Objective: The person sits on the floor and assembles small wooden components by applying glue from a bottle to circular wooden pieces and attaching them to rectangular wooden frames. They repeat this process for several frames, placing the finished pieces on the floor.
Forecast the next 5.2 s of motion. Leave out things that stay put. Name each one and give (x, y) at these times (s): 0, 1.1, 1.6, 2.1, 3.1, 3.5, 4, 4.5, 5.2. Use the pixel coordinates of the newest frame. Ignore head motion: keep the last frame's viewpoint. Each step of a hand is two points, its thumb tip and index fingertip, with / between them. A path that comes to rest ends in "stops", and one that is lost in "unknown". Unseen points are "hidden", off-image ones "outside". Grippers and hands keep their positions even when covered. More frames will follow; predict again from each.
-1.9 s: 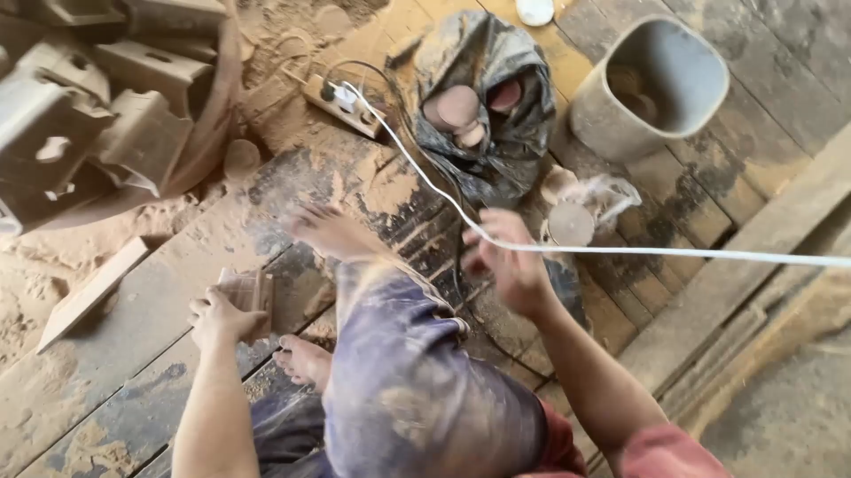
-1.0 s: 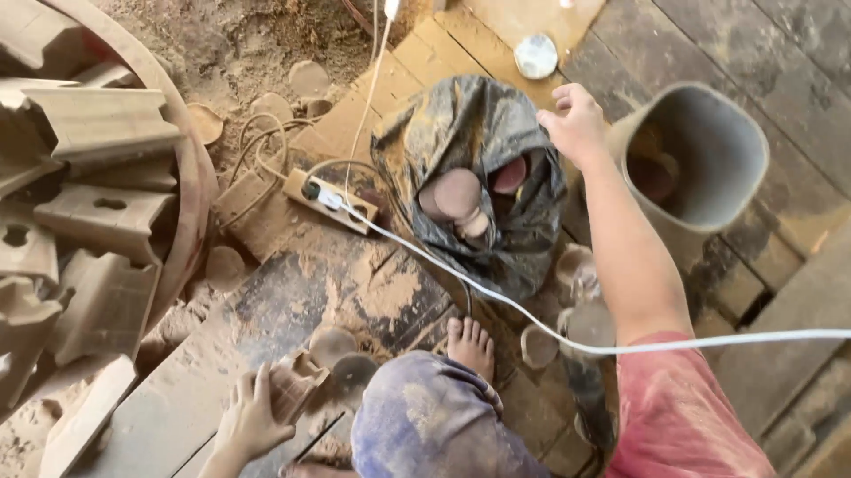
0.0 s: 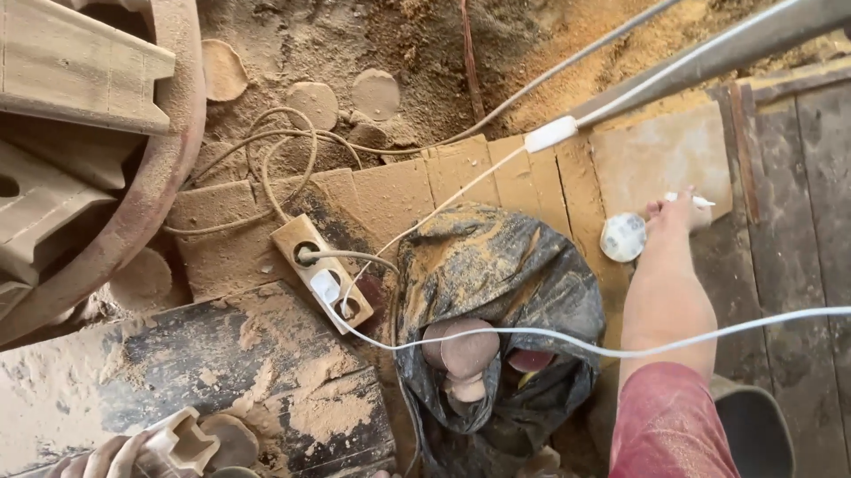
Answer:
hollow rectangular wooden frame: (175, 447) outside outside outside outside outside outside outside outside
small white glue bottle: (691, 200) outside outside stops
dark grey round disc: (234, 474) (234, 474) (234, 474) (234, 474) (234, 474) (234, 474) (253, 442) (313, 409) (313, 409)
left hand: (151, 471)/(140, 437) outside outside outside outside outside outside/(225, 442) outside outside
right hand: (692, 185)/(688, 195) outside outside outside outside outside outside outside outside/(561, 471)

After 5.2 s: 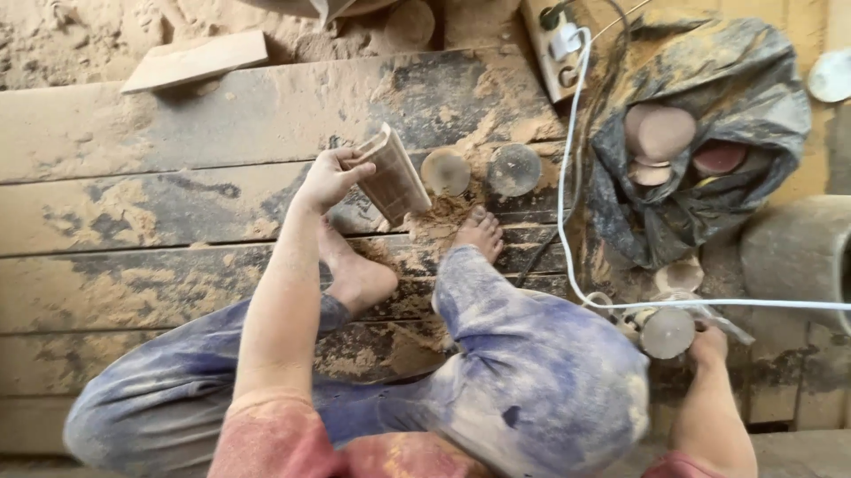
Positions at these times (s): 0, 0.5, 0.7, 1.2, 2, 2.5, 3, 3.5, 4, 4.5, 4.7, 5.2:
hollow rectangular wooden frame: (392, 174) (410, 178) stops
clear plastic bag of wooden pieces: (705, 316) (705, 316) (705, 316) (701, 318) (700, 306) outside (609, 285) (529, 269) (391, 219) (270, 174) (277, 181) (311, 189)
small rounded wooden piece: hidden (725, 349) (731, 363) hidden hidden hidden hidden (838, 398) (776, 373) hidden hidden hidden
left hand: (374, 169)/(373, 170) (395, 166)/(387, 148) (397, 167)/(371, 136) (410, 172)/(383, 141) (415, 152)/(398, 123) (493, 175)/(486, 142) (616, 319)/(648, 230) (531, 268)/(550, 263) (371, 205)/(376, 203) (250, 168)/(255, 173) (248, 176)/(250, 172) (283, 193)/(284, 187)
right hand: (685, 326)/(687, 320) (718, 355)/(717, 358) (726, 369)/(731, 376) (711, 329)/(714, 331) (683, 306)/(710, 295) outside (613, 289)/(611, 289) (567, 280)/(582, 264) (766, 367)/(787, 376) (733, 351)/(740, 356) (742, 355)/(742, 350) (516, 307)/(498, 288)

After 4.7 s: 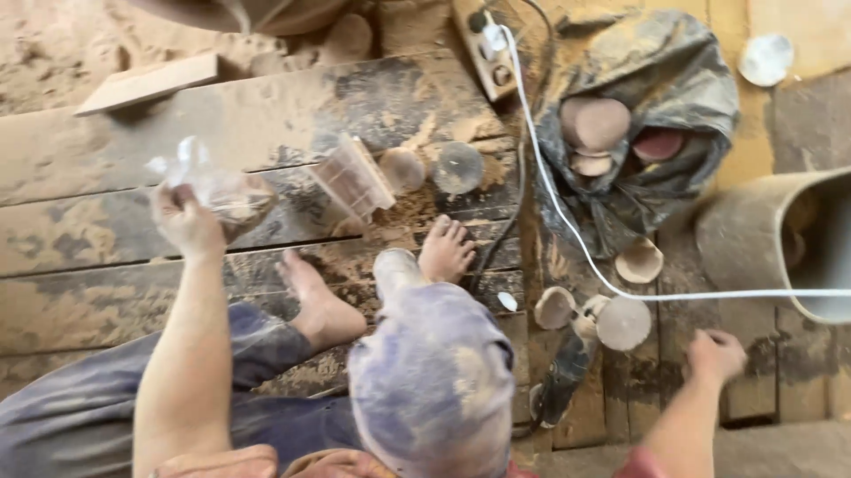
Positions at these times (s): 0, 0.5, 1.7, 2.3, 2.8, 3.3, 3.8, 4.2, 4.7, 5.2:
small white glue bottle: (507, 301) (507, 301) (507, 301) (507, 301) (507, 301) (507, 301) (507, 301) (507, 301) (509, 302) (383, 244)
clear plastic bag of wooden pieces: (217, 190) (257, 197) (265, 216) stops
small rounded wooden piece: hidden hidden (262, 166) (305, 158) (322, 169) (316, 173) (320, 175) (316, 175) (311, 177) (307, 178)
left hand: (178, 185)/(181, 181) (220, 200)/(221, 194) (304, 184)/(292, 164) (314, 182)/(308, 169) (314, 169)/(299, 160) (322, 195)/(289, 170) (334, 184)/(293, 160) (339, 184)/(333, 178) (337, 182)/(341, 166) (334, 186)/(322, 174)
right hand: (702, 334)/(702, 330) (441, 292)/(424, 275) (319, 205)/(325, 177) (341, 175)/(346, 169) (349, 183)/(352, 169) (342, 187)/(350, 187) (374, 232)/(379, 216) (467, 348)/(472, 335) (494, 293)/(507, 285) (362, 243)/(371, 241)

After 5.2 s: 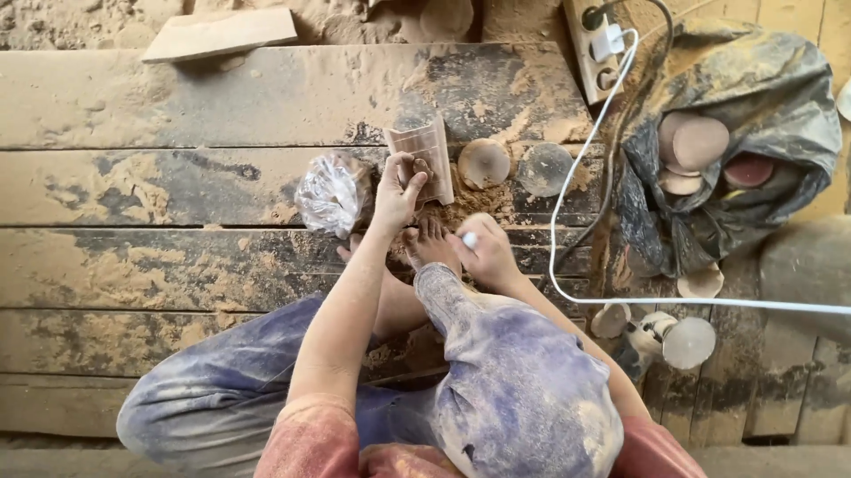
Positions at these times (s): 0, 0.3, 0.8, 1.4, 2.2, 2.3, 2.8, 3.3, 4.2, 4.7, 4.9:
small white glue bottle: (469, 240) (466, 182) (450, 175) (448, 176) (442, 184) (443, 185) (449, 185) (452, 181) (452, 181) (479, 169) (478, 173)
left hand: (427, 175)/(414, 160) (408, 165)/(408, 155) (413, 169)/(416, 158) (416, 178)/(388, 153) (413, 177)/(388, 144) (411, 181)/(389, 145) (419, 180)/(389, 147) (419, 179)/(389, 147) (416, 176)/(388, 149) (420, 179)/(383, 148) (421, 181)/(383, 146)
right hand: (449, 237)/(457, 236) (449, 177)/(449, 174) (432, 174)/(433, 165) (430, 176)/(431, 164) (422, 186)/(422, 167) (422, 186)/(423, 168) (427, 189)/(432, 171) (428, 185)/(441, 177) (430, 183)/(446, 179) (471, 185)/(481, 160) (474, 185)/(484, 169)

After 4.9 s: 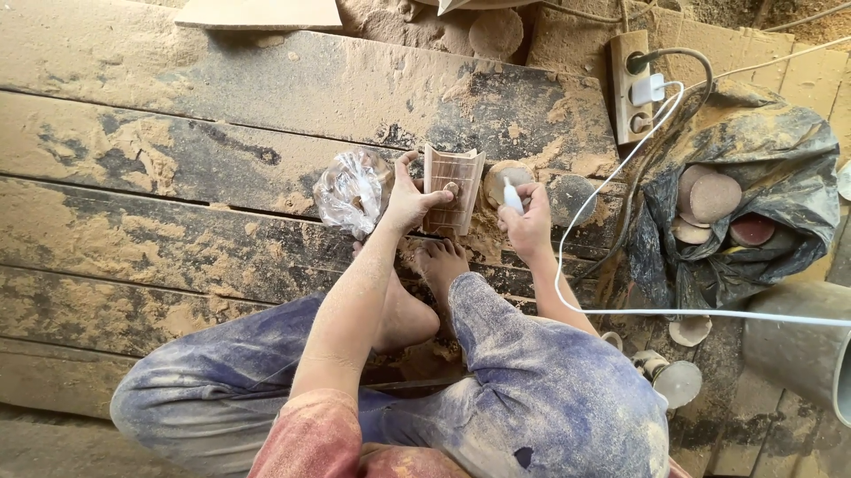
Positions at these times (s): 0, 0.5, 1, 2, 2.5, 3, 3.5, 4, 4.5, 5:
hollow rectangular wooden frame: (451, 189) (455, 188) (465, 187) (490, 189) (493, 190) (497, 194) (500, 196) (501, 197) (503, 187) (506, 187)
small white glue bottle: (512, 198) (511, 193) (544, 196) (570, 198) (571, 204) (571, 212) (575, 217) (579, 222) (588, 219) (581, 218)
small rounded wooden piece: (451, 190) (456, 190) (465, 196) (493, 196) (496, 201) (499, 205) (502, 209) (502, 211) (511, 218) (514, 223)
left hand: (453, 197)/(416, 155) (457, 195)/(424, 153) (468, 202)/(428, 154) (498, 203)/(438, 156) (501, 206)/(441, 157) (506, 212)/(448, 162) (507, 217)/(453, 167) (508, 218)/(456, 169) (514, 229)/(451, 173) (512, 230)/(453, 179)
right hand: (504, 209)/(516, 195) (508, 191)/(518, 187) (553, 194)/(561, 180) (574, 204)/(605, 189) (575, 207)/(612, 198) (577, 213)/(614, 197) (570, 220)/(609, 205) (576, 226)/(622, 216) (571, 216)/(617, 207) (578, 213)/(620, 209)

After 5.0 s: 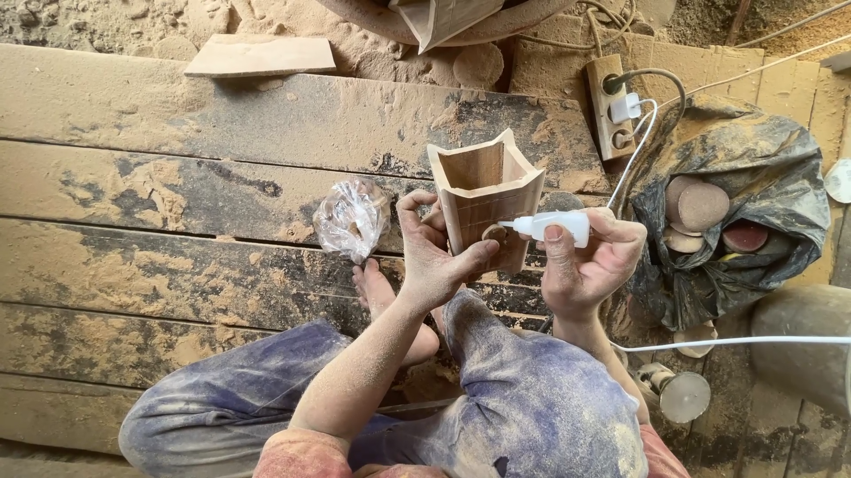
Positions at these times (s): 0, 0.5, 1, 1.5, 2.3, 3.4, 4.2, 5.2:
hollow rectangular wooden frame: (484, 203) (477, 204) (467, 203) (464, 202) (407, 211) (235, 227) stops
small white glue bottle: (555, 228) (577, 230) (576, 222) (548, 221) (547, 211) (443, 183) (433, 184) (437, 204)
clear plastic bag of wooden pieces: (350, 219) (350, 219) (350, 219) (350, 219) (350, 219) (350, 219) (353, 218) (351, 236)
small rounded wooden piece: (495, 236) (484, 228) (473, 219) (471, 220) (399, 217) hidden (224, 230) (224, 230)
left hand: (492, 244)/(436, 199) (486, 237)/(430, 190) (443, 210)/(414, 185) (441, 208)/(412, 180) (377, 197)/(367, 181) (215, 220)/(205, 209) (352, 235)/(351, 236) (348, 243)/(345, 238)
right hand: (551, 224)/(590, 218) (590, 228)/(622, 220) (580, 218)/(617, 212) (556, 213)/(585, 203) (562, 205)/(579, 189) (442, 190)/(446, 162) (426, 191)/(429, 176) (430, 211)/(436, 199)

